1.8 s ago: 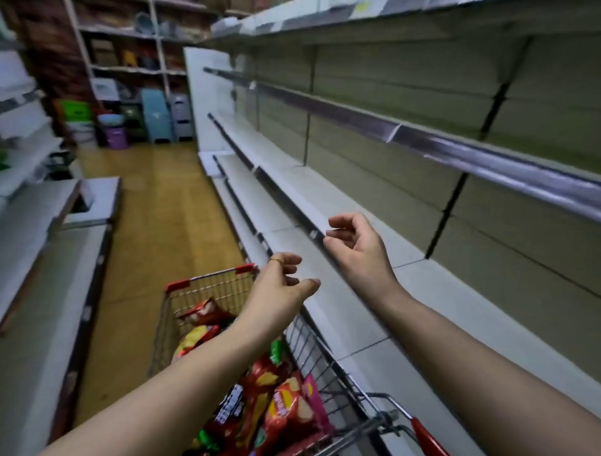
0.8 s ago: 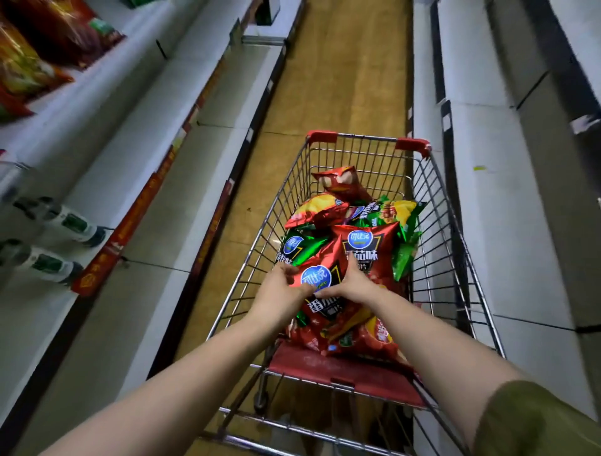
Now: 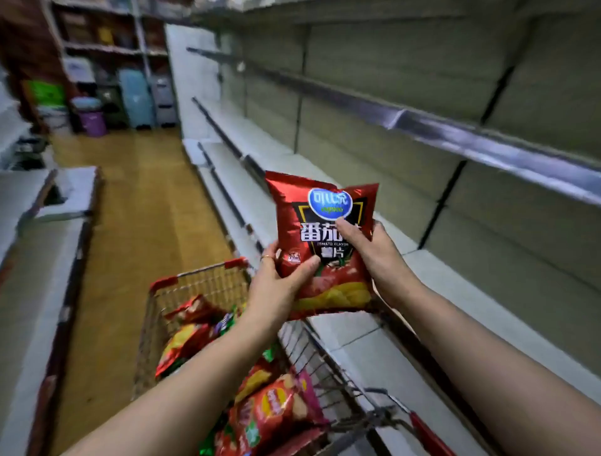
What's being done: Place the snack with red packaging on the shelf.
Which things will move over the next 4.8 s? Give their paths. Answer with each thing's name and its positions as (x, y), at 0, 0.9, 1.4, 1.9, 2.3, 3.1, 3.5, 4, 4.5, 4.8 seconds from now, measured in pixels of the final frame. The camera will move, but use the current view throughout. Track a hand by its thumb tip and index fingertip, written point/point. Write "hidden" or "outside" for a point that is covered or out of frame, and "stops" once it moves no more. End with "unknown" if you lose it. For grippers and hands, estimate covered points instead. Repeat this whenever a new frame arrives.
red Copico tomato chip bag: (324, 244) hidden outside hidden hidden hidden hidden hidden hidden hidden
red Copico tomato chip bag: (258, 376) (258, 376) (258, 376) (258, 376) (258, 376) (258, 376) (234, 353) (237, 356) (236, 316) (246, 286)

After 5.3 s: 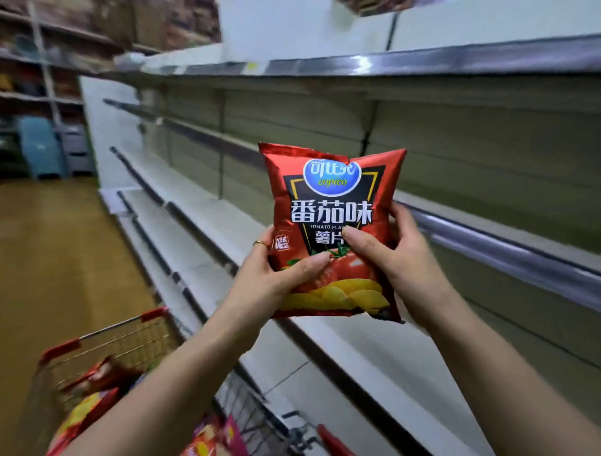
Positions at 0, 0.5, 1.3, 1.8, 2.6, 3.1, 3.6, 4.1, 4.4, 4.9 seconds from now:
red Copico tomato chip bag: (333, 233) outside outside outside stops
red Copico tomato chip bag: (83, 418) (83, 418) (83, 418) (83, 418) (83, 418) (83, 418) (88, 417) (115, 371) (123, 332) (263, 265)
left hand: (334, 267)/(312, 230) outside outside (576, 288)/(532, 240) (93, 365)/(86, 359) (92, 427)/(86, 425) (90, 450)/(82, 450) (86, 386)/(108, 396) (141, 357)/(133, 350) (264, 329)/(251, 279)
right hand: (337, 235)/(360, 199) outside outside (599, 239)/outside (124, 330)/(125, 307) (93, 399)/(111, 395) (106, 401)/(112, 393) (160, 366)/(159, 354) (166, 342)/(178, 324) (265, 240)/(279, 218)

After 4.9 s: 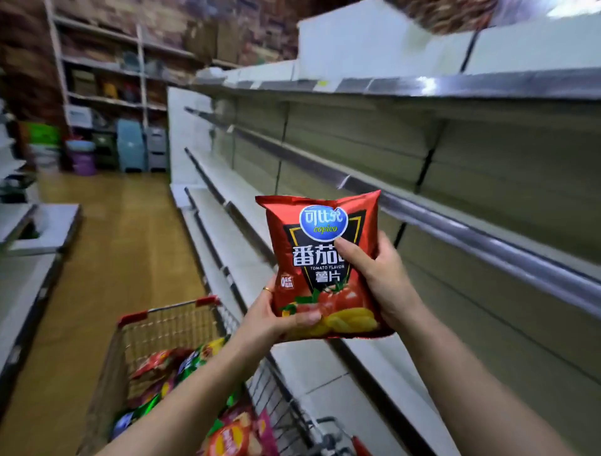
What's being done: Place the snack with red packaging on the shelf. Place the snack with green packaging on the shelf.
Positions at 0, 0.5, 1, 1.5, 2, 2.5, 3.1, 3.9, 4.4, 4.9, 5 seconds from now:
red Copico tomato chip bag: (326, 267) outside outside outside outside stops
wire shopping cart with red handle: (197, 390) (197, 390) (197, 390) (197, 390) (197, 390) (197, 390) (202, 442) (194, 382) (189, 350) stops
left hand: (320, 326)/(309, 279) outside outside outside outside outside/(296, 406) outside outside (179, 405)/(159, 403) (197, 305)/(191, 302) (196, 299)/(189, 297)
right hand: (330, 244)/(342, 226) outside outside outside outside (360, 424)/(371, 364) outside (237, 445)/(238, 448) (222, 380)/(227, 391) (209, 297)/(210, 286) (203, 288)/(204, 278)

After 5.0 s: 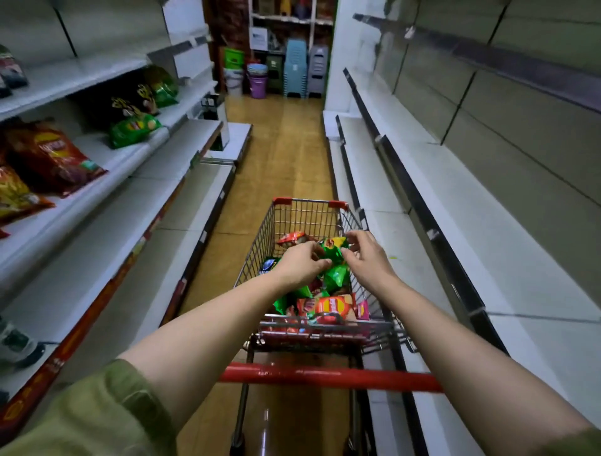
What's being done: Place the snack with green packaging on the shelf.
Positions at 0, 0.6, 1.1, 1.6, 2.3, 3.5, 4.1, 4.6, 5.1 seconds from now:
green Copico barbecue chip bag: (272, 267) (272, 267) (278, 273) (301, 229) (347, 192) hidden hidden hidden hidden
left hand: (331, 258)/(324, 252) (282, 249)/(277, 246) (276, 259)/(273, 257) (304, 250)/(281, 232) (367, 231)/(341, 208) unknown
right hand: (341, 247)/(343, 233) (289, 258)/(307, 258) (269, 260)/(287, 272) (306, 216)/(314, 226) (398, 188)/(391, 191) unknown

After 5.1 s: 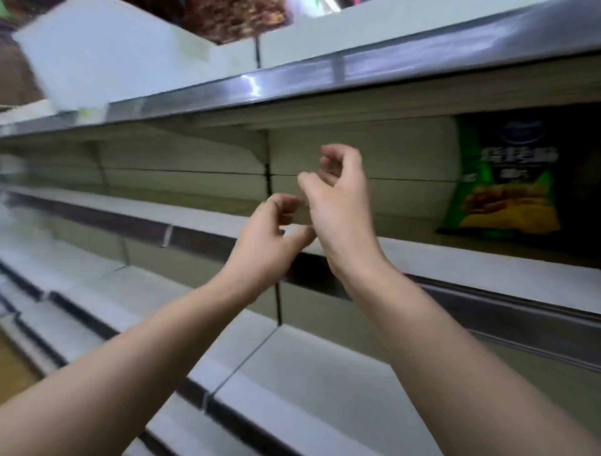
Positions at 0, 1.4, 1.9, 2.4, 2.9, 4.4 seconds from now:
green Copico barbecue chip bag: outside outside outside outside outside (221, 392)
left hand: (313, 229)/(304, 203) outside outside outside outside outside
right hand: (302, 177)/(314, 148) outside outside outside (3, 427)/outside (262, 388)/(260, 337)

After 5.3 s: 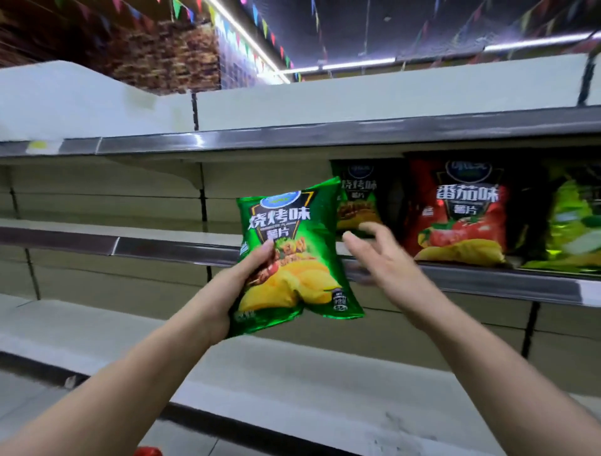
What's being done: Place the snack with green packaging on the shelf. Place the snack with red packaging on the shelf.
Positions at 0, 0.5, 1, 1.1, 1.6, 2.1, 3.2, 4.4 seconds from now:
green Copico barbecue chip bag: (293, 259) (342, 208) (354, 200) (354, 200) (346, 201) hidden hidden hidden
left hand: (278, 250)/(295, 268) (341, 205)/(339, 221) (352, 214)/(345, 212) (351, 211)/(343, 209) (284, 226)/(270, 212) outside outside outside
right hand: (339, 235)/(348, 221) (352, 222)/(383, 202) (376, 222)/(379, 224) (376, 223)/(381, 225) (294, 214)/(309, 186) (3, 355)/(19, 318) outside outside

